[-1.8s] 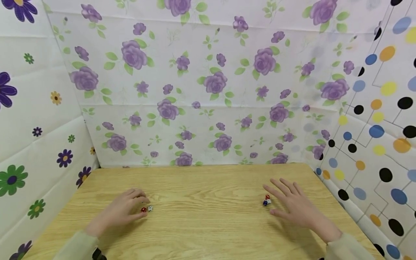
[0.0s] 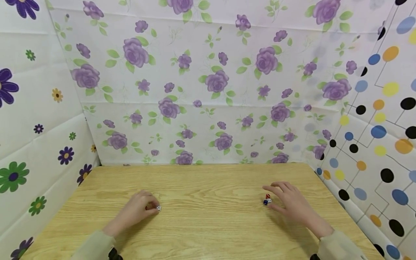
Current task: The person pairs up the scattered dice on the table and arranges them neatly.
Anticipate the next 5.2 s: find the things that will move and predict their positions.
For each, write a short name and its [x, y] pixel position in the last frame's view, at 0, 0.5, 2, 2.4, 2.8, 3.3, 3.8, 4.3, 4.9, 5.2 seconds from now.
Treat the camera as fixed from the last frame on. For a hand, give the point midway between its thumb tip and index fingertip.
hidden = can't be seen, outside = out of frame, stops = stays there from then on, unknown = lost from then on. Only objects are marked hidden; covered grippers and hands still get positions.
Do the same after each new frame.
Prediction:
white die: [159, 208] [163, 209] [182, 219] [186, 222] [188, 223] [190, 223] [189, 224] [191, 224] [193, 226] [196, 227]
white die: [269, 201] [269, 201] [269, 201] [269, 201] [269, 202] [271, 202] [271, 207] [262, 213] [248, 221] [239, 225]
left hand: [158, 207] [163, 209] [181, 218] [185, 221] [187, 222] [188, 223] [188, 223] [189, 223] [192, 225] [194, 227]
right hand: [262, 193] [262, 193] [263, 196] [264, 199] [264, 200] [267, 201] [265, 205] [257, 212] [243, 219] [234, 223]

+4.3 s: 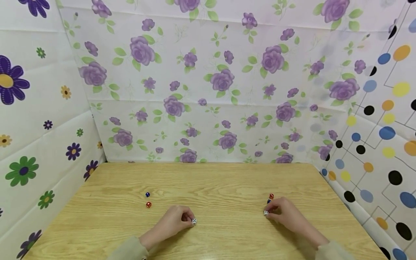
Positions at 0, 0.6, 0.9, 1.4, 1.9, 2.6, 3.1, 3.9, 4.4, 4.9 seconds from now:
white die: [194, 222] [197, 223] [199, 225] [202, 228] [202, 229] [205, 231] [207, 233] [210, 233] stops
white die: [266, 213] [251, 220] [242, 224] [234, 228] [231, 228] [231, 229] [229, 230] [224, 232] [220, 234] [217, 234]
left hand: [193, 221] [195, 222] [197, 224] [200, 227] [201, 228] [204, 231] [205, 232] [207, 232] stops
right hand: [261, 211] [246, 218] [237, 222] [230, 226] [227, 227] [228, 228] [226, 229] [221, 231] [217, 232] [215, 233]

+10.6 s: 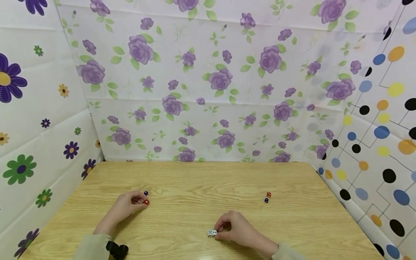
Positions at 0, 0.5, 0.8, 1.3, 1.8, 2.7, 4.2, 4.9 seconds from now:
red die: [147, 203] [148, 203] [153, 206] [161, 208] [161, 209] [165, 208] [200, 215] [208, 218]
left hand: [148, 201] [149, 202] [153, 205] [160, 208] [160, 208] [165, 208] [200, 215] [207, 218]

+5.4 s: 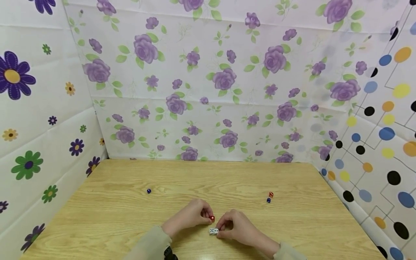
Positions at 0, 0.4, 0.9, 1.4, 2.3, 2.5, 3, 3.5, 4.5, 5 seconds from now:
red die: [271, 194] [271, 194] [271, 194] [271, 194] [271, 194] [271, 194] [271, 194] [271, 194] [273, 197] [273, 206]
right hand: [214, 229] [213, 230] [214, 230] [214, 230] [217, 229] [224, 220] [256, 188] [266, 187] [267, 196] [268, 203]

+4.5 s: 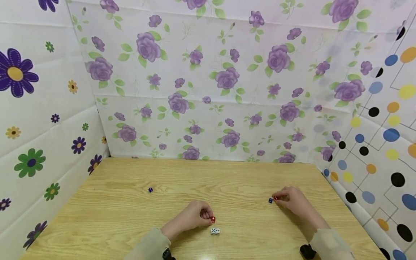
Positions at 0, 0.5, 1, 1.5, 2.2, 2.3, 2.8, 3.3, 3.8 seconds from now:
red die: [276, 198] [276, 206] [267, 211] [254, 212] [254, 213] [254, 213] [244, 214] [231, 218] [222, 219]
right hand: [269, 196] [270, 204] [262, 209] [250, 210] [250, 210] [250, 211] [240, 213] [228, 216] [219, 218]

